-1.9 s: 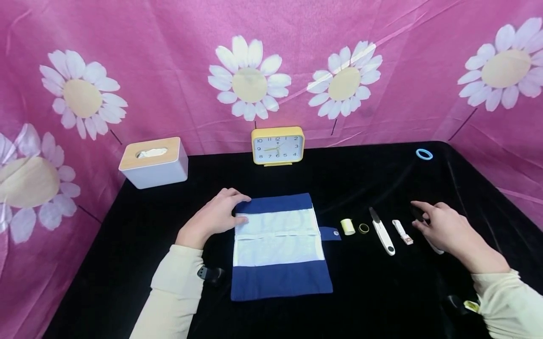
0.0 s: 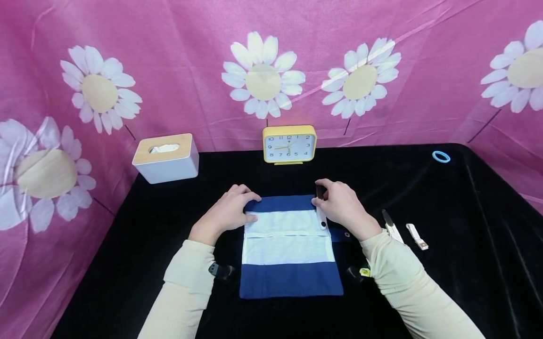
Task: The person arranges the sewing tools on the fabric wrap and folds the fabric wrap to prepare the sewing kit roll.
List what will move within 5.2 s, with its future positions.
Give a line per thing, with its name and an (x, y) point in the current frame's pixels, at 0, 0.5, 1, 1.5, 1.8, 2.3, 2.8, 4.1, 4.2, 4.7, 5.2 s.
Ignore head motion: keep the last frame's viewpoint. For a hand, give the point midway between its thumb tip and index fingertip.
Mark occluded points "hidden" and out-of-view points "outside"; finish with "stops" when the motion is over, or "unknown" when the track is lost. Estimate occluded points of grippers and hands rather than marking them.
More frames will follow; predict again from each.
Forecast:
white thread snips with black cap: (321, 207) (321, 208) (322, 210) (321, 211) (320, 214) (320, 221) (321, 229) (323, 242) stops
right hand: (322, 191) (320, 194) (322, 195) (323, 196) (322, 200) (321, 207) (322, 214) (325, 225) (324, 224) (357, 210) (412, 219)

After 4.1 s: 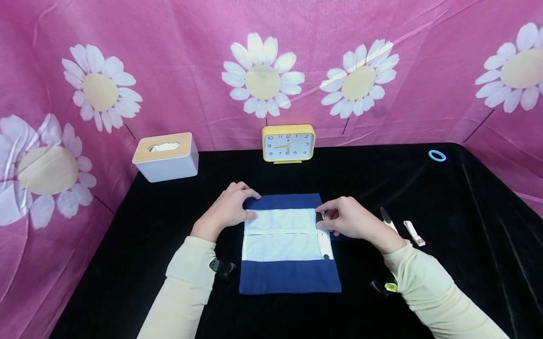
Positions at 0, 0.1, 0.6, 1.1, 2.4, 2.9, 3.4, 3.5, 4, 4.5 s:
pale pink nail clipper: (414, 234) (414, 234) (414, 234) (414, 234) (408, 227) (371, 214) (334, 210) (328, 210) (307, 212) (302, 215)
right hand: (324, 221) (324, 220) (356, 206) (410, 214) (410, 217) (372, 204) (336, 202) (330, 202) (310, 205) (304, 210)

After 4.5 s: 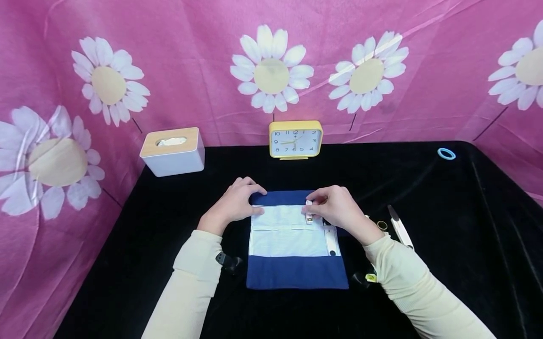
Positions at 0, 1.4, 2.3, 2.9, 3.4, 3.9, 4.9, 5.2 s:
left hand: (269, 203) (302, 225) (314, 232) stops

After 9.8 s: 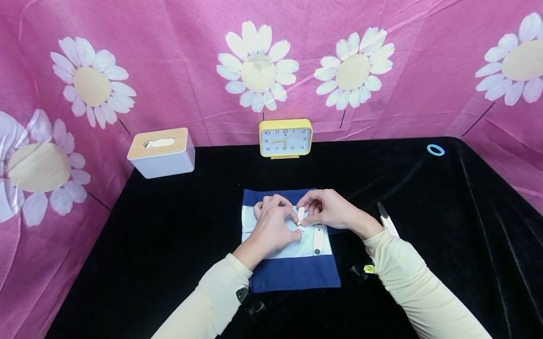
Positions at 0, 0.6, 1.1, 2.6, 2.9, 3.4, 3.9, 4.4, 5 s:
pale pink nail clipper: (300, 217) (301, 217) (300, 218) (303, 232) stops
white thread snips with black cap: (388, 223) (388, 223) (388, 223) (388, 223) (388, 223) (389, 226) (390, 229) (390, 229) (345, 207)
left hand: (306, 232) (306, 232) (307, 233) (302, 236) (302, 236) (295, 237) (284, 237) (283, 235) (291, 234)
right hand: (306, 218) (306, 218) (304, 213) (307, 224) (307, 224) (325, 204) (388, 210) (387, 209) (346, 187)

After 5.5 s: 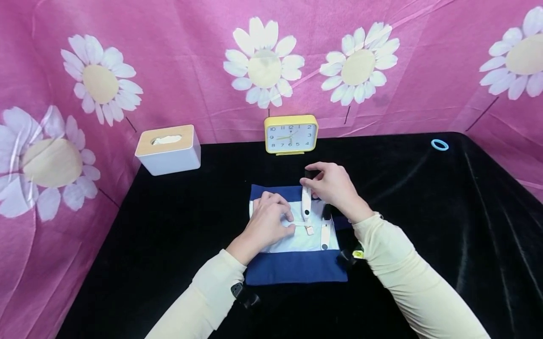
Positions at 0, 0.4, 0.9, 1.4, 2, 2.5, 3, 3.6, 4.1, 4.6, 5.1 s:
white thread snips with black cap: (306, 194) (299, 198) (298, 202) (297, 211) (296, 228) (296, 232) (295, 230) stops
left hand: (299, 227) (299, 227) (299, 226) (296, 227) (293, 228) (293, 228) (291, 227) (289, 224) (278, 223) stops
right hand: (310, 175) (303, 179) (302, 185) (298, 194) (297, 212) (299, 213) (299, 207) (302, 198) (362, 194) (384, 213) (385, 218)

